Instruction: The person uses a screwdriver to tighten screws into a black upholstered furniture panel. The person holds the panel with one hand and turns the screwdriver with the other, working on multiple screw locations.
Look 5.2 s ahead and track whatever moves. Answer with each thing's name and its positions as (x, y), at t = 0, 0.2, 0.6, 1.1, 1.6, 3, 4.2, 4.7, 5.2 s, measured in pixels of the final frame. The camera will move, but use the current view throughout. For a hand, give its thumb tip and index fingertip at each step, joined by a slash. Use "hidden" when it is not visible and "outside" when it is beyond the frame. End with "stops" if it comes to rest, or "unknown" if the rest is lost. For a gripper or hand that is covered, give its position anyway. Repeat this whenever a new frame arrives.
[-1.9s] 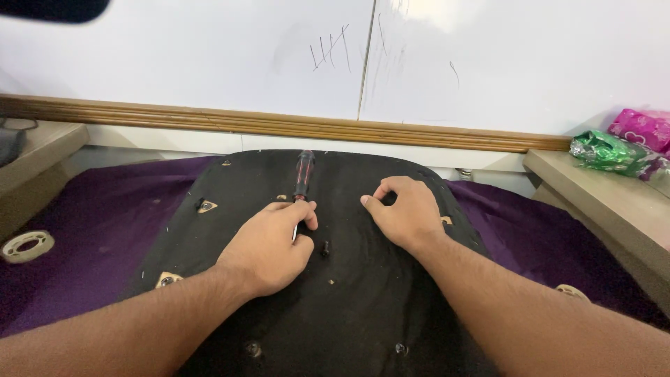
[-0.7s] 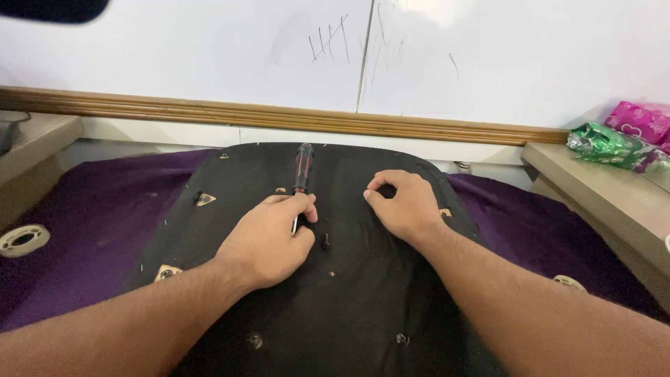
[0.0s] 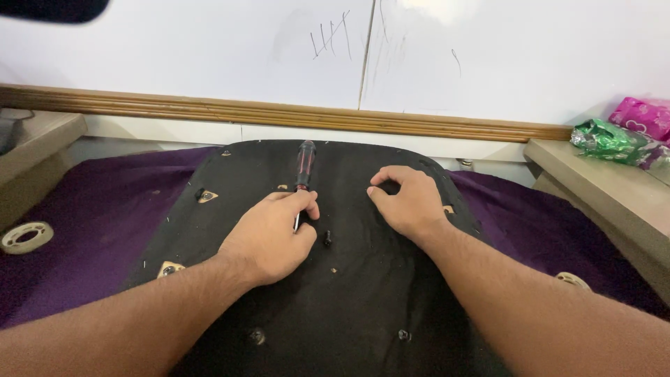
red and black screwdriver: (303, 184) (302, 183) (302, 184) (303, 184) (304, 184) (304, 184) (359, 163) (405, 131) (400, 134)
left hand: (304, 229)/(308, 217) (303, 229)/(307, 218) (305, 229)/(309, 217) (304, 229)/(308, 218) (304, 229)/(308, 217) (305, 227)/(309, 217) (320, 233)/(338, 189) (306, 220)/(304, 209) (307, 220)/(303, 209)
right hand: (371, 189)/(376, 183) (370, 187)/(378, 178) (373, 186)/(384, 189) (371, 188)/(381, 187) (369, 189)/(377, 176) (370, 190)/(377, 182) (368, 143)/(369, 150) (409, 114)/(418, 114) (401, 120)/(413, 116)

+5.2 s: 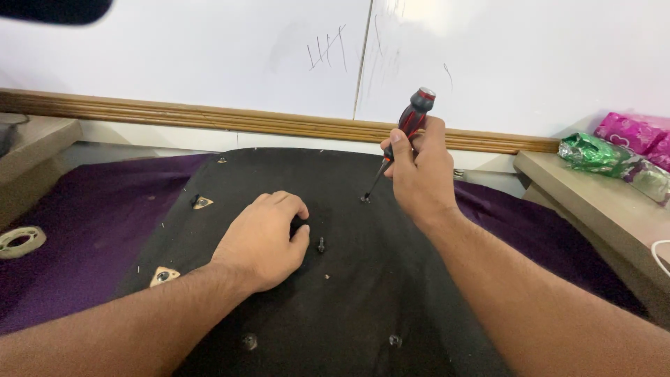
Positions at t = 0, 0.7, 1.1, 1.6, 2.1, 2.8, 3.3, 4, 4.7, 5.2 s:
red and black screwdriver: (396, 145) (383, 139) (378, 151) (380, 145) (391, 151) (379, 145) (391, 144) stops
right hand: (396, 131)/(408, 128) (366, 150)/(369, 155) (361, 179)/(365, 180) (367, 177)/(362, 171) (368, 178)/(368, 183) (364, 179)/(365, 171) (372, 180)/(372, 167) (364, 179)/(367, 175) (369, 174)/(374, 168) (369, 174)/(375, 165)

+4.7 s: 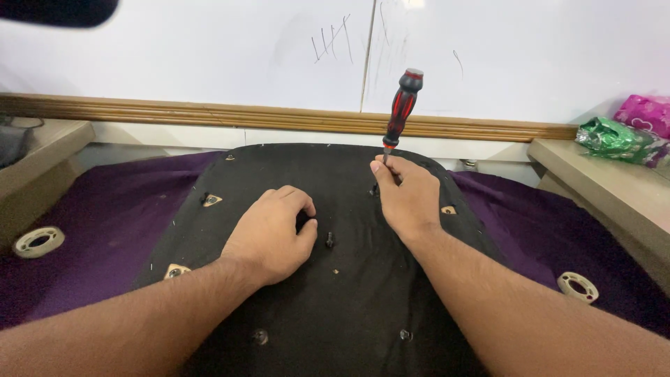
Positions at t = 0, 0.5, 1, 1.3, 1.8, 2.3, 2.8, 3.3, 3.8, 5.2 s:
red and black screwdriver: (392, 137) (395, 137) (393, 138) (394, 139) (396, 140) (399, 139) (405, 142) (402, 140) (391, 137) (385, 139)

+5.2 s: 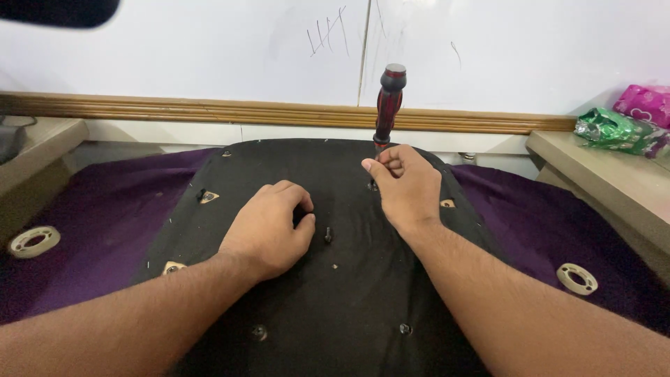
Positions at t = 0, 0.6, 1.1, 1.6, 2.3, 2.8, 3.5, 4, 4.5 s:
red and black screwdriver: (382, 133) (391, 134) (396, 128) (399, 133) (405, 130) (400, 131) (398, 131) (402, 131) (404, 133)
right hand: (368, 163)/(381, 164) (372, 159)/(377, 156) (374, 159)/(382, 152) (373, 163)/(376, 161) (374, 162)/(384, 150) (378, 164)/(383, 150) (377, 160)/(383, 152) stops

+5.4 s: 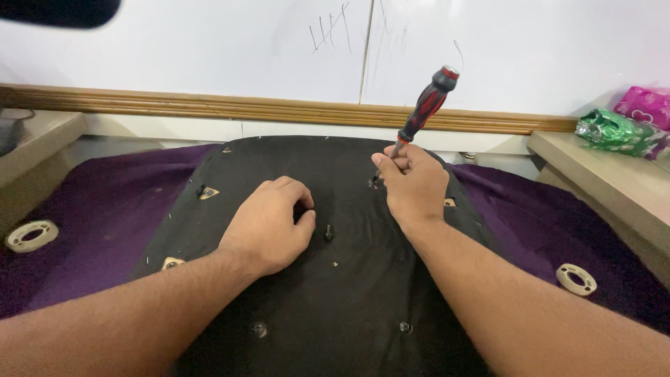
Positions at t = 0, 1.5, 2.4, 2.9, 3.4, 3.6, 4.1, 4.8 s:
red and black screwdriver: (407, 133) (415, 143) (384, 135) (307, 177) (304, 189) (303, 189) (307, 194) (309, 195)
left hand: (310, 215)/(306, 209) (310, 216)/(305, 211) (314, 204)/(305, 202) (306, 213)/(297, 135) (316, 212)/(304, 164) (317, 214)/(307, 164) (316, 215)/(313, 172) (317, 216)/(314, 173)
right hand: (378, 157)/(386, 156) (390, 154)/(386, 161) (369, 151)/(370, 169) (314, 199)/(325, 201) (371, 181)/(379, 183) (365, 186)/(378, 187) (370, 181)/(372, 171) (373, 180)/(371, 165)

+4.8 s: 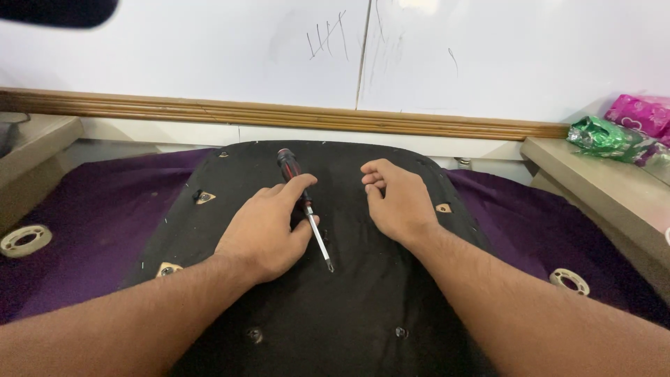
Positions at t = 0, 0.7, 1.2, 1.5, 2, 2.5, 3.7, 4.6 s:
red and black screwdriver: (306, 200) (304, 201) (305, 200) (306, 200) (306, 201) (306, 200) (300, 198) (269, 187)
black screw: (375, 185) (373, 188) (373, 185) (373, 186) (373, 187) (402, 213) hidden hidden
black screw: (325, 236) (325, 236) (325, 236) (325, 236) (325, 236) (325, 236) (321, 218) (314, 213)
left hand: (313, 220)/(311, 178) (311, 220)/(311, 178) (310, 221)/(310, 178) (311, 220)/(309, 181) (309, 222)/(311, 177) (309, 223)/(311, 179) (308, 210)/(303, 176) (263, 195)/(274, 162)
right hand: (369, 185)/(367, 170) (365, 188)/(369, 168) (367, 186)/(367, 169) (367, 187)/(370, 170) (365, 191)/(370, 170) (365, 193)/(370, 178) (328, 227)/(323, 214) (325, 218)/(327, 209)

